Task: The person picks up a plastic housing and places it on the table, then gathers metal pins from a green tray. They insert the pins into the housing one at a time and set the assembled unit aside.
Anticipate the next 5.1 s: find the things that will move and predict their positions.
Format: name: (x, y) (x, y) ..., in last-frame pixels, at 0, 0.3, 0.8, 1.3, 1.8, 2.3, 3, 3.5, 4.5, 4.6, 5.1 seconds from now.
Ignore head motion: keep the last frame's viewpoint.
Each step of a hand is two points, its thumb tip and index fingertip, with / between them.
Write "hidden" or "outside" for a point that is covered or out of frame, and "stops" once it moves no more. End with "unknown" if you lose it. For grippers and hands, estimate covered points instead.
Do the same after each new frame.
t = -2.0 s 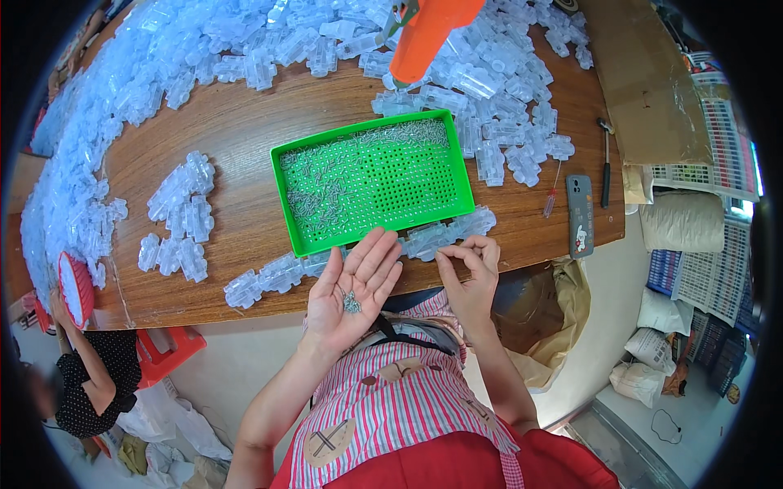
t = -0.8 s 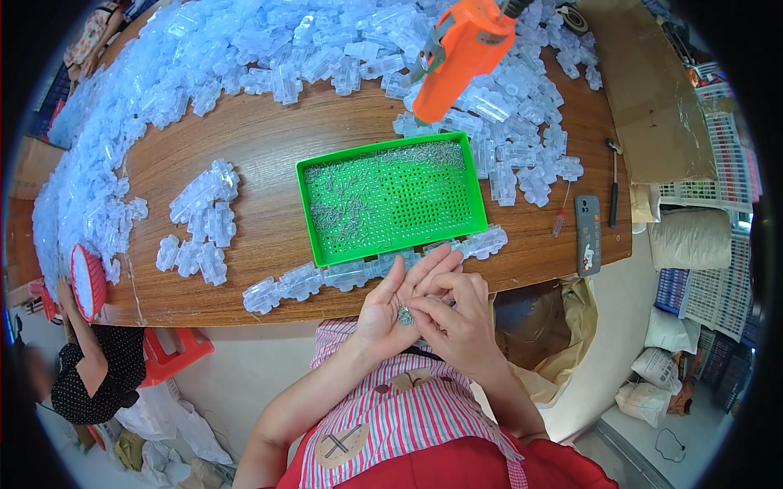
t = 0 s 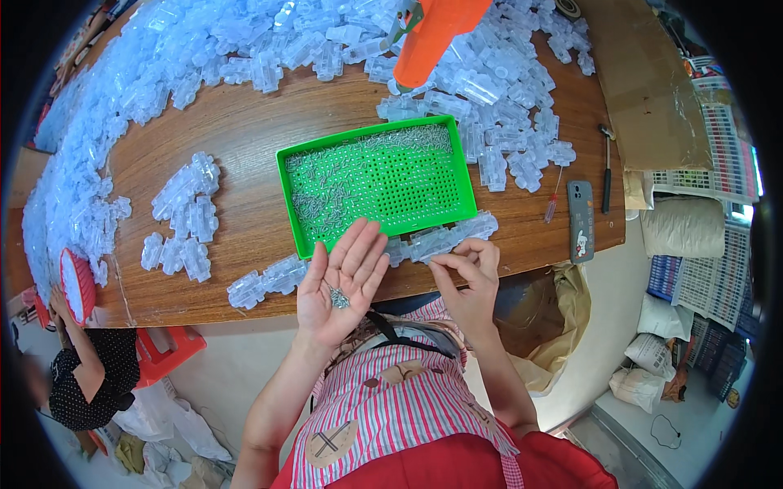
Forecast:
handful of small metal pins: hidden hidden (339, 301) (349, 302) (360, 303) (364, 301) (370, 299) (300, 294) (363, 303) (365, 303) (331, 297)
right hand: (432, 266)/(435, 256) (422, 265)/(425, 255) (425, 268)/(423, 256) (423, 262)/(423, 250) (402, 296)/(398, 281) (382, 301)/(383, 292) (402, 286)/(411, 275) (413, 261)/(417, 252) (378, 300)/(369, 288) (380, 299)/(363, 284) (408, 277)/(410, 268)

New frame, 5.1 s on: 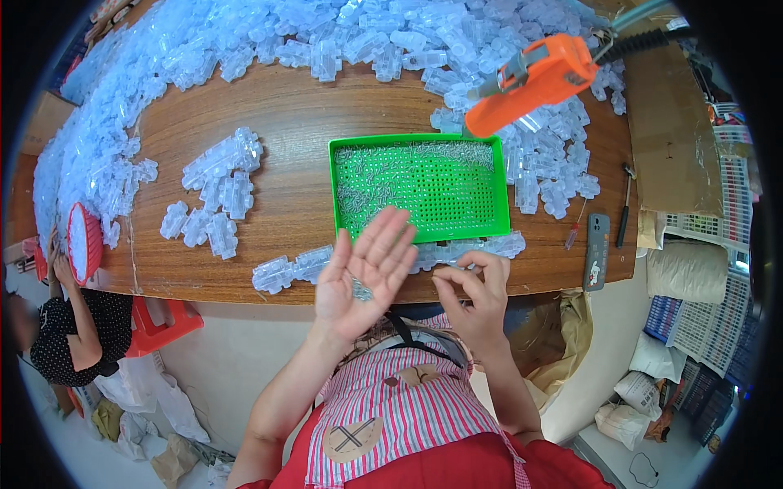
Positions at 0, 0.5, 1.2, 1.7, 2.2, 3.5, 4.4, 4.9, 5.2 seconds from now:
handful of small metal pins: (362, 291) (345, 298) (373, 301) (364, 300) (354, 299) (356, 312) (383, 320) (327, 325) (333, 325)
left hand: (338, 229)/(387, 208) (321, 240)/(366, 217) (356, 241)/(405, 224) unknown
right hand: (438, 282)/(443, 273) (426, 274)/(431, 267) (424, 285)/(428, 277) (399, 306)/(396, 295) (433, 273)/(437, 266) (398, 297)/(393, 283) (384, 303)/(382, 294) (411, 264)/(413, 259) (399, 269)/(400, 260)

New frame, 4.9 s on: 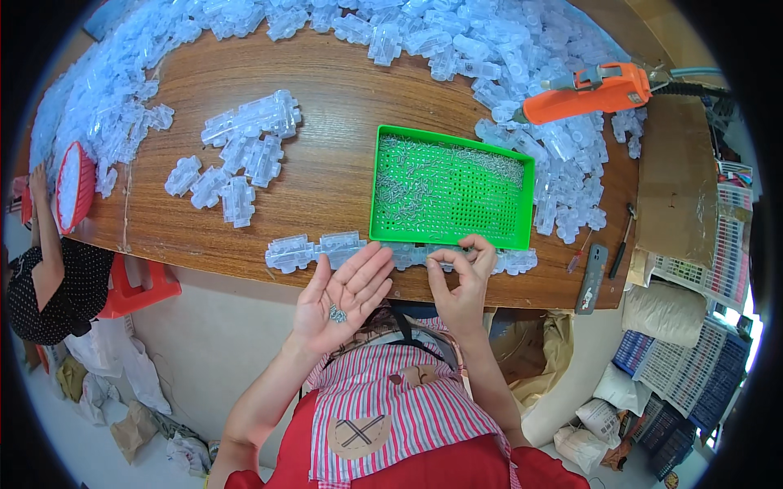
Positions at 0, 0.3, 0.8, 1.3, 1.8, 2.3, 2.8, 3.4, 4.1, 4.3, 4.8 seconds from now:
handful of small metal pins: (338, 314) (343, 314) (354, 313) (366, 311) (382, 313) (337, 320) (335, 339) (342, 332) (353, 323) (351, 326) (350, 310)
right hand: (430, 264)/(434, 259) (417, 267)/(421, 258) (420, 266)/(425, 257) (399, 305)/(394, 295) (391, 309)/(389, 301) (437, 284)/(439, 276) (407, 273)/(416, 259) (404, 272)/(413, 258) (374, 323)/(363, 310) (359, 324)/(348, 311) (368, 309)/(369, 301)

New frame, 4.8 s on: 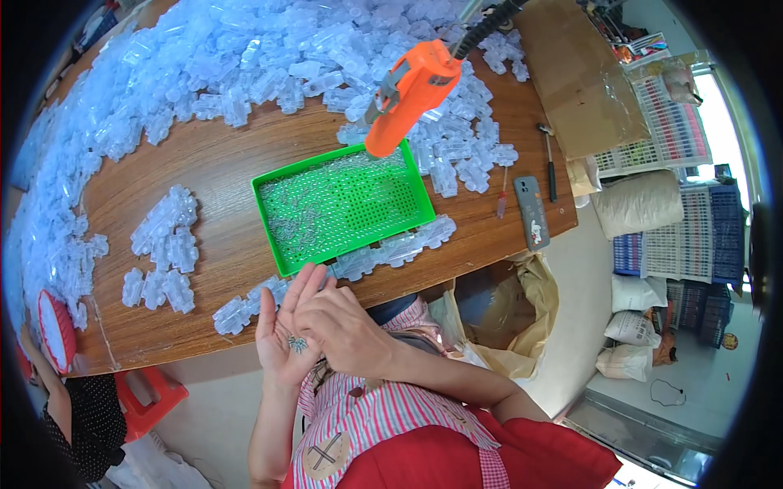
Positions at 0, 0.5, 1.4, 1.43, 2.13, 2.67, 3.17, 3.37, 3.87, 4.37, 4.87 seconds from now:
handful of small metal pins: (297, 344) hidden hidden hidden (287, 364) (299, 350) (294, 345) (294, 346) (294, 346) (292, 370) (290, 364)
left hand: (260, 290)/(308, 265) (311, 321)/(331, 315) (302, 308)/(326, 313) (297, 309)/(322, 314) (261, 317)/(300, 308) (253, 301)/(305, 271) (244, 297)/(296, 264) (245, 298)/(296, 265) (252, 299)/(299, 269) (265, 327)/(299, 306) unknown
right hand: (306, 336)/(300, 329) (331, 319)/(327, 302) (328, 296)/(326, 289) (326, 294)/(323, 287) (318, 291)/(309, 281) (320, 348)/(305, 343) (311, 343)/(299, 335) (310, 343)/(298, 336) (306, 337)/(303, 327) (304, 287)/(300, 279) (301, 286)/(295, 280)

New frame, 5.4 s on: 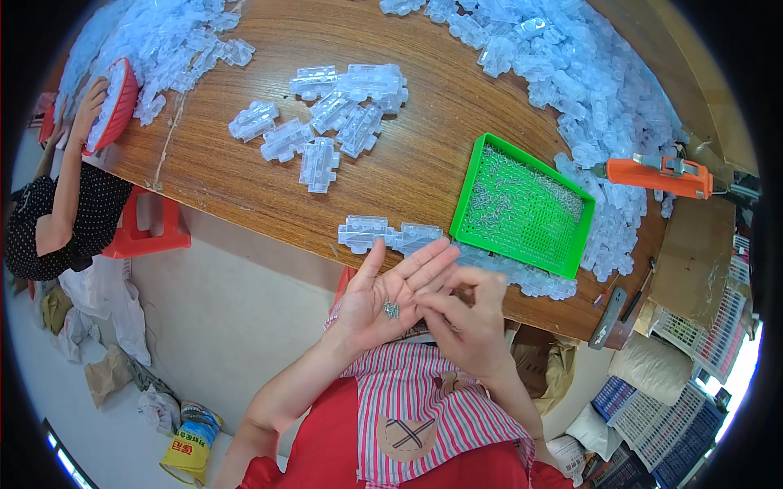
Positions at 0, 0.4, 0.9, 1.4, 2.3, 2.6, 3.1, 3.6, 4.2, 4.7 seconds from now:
handful of small metal pins: (390, 309) (400, 309) (400, 311) (403, 312) (363, 314) (351, 314) (378, 315) (365, 315) hidden hidden
left hand: (374, 238)/(441, 243) (388, 234)/(454, 243) (389, 240)/(453, 249) (392, 240)/(458, 250) unknown
right hand: (429, 307)/(426, 297) (414, 316)/(412, 302) (415, 313)/(421, 303) (426, 311)/(434, 299) (430, 263)/(435, 259) (430, 264)/(437, 258) (394, 313)/(380, 297) (394, 312)/(399, 303) (410, 252)/(413, 245) (410, 252)/(409, 242)

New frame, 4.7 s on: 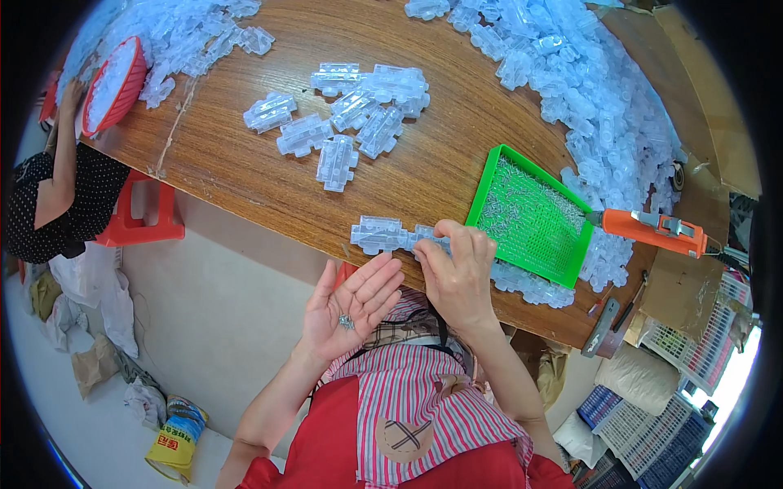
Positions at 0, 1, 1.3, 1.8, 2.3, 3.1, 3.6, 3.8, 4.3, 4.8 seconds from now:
handful of small metal pins: hidden (368, 317) (370, 315) (371, 318) (339, 311) (344, 307) (358, 305) (357, 304) (354, 303) hidden
right hand: (419, 256)/(420, 246) (391, 324)/(385, 312) (386, 323)/(380, 312) (389, 313)/(391, 305) (408, 250)/(412, 240) (398, 288)/(395, 278) (371, 313)/(367, 300) (372, 314)/(369, 303) (392, 290)/(399, 282) (395, 255)/(398, 248)

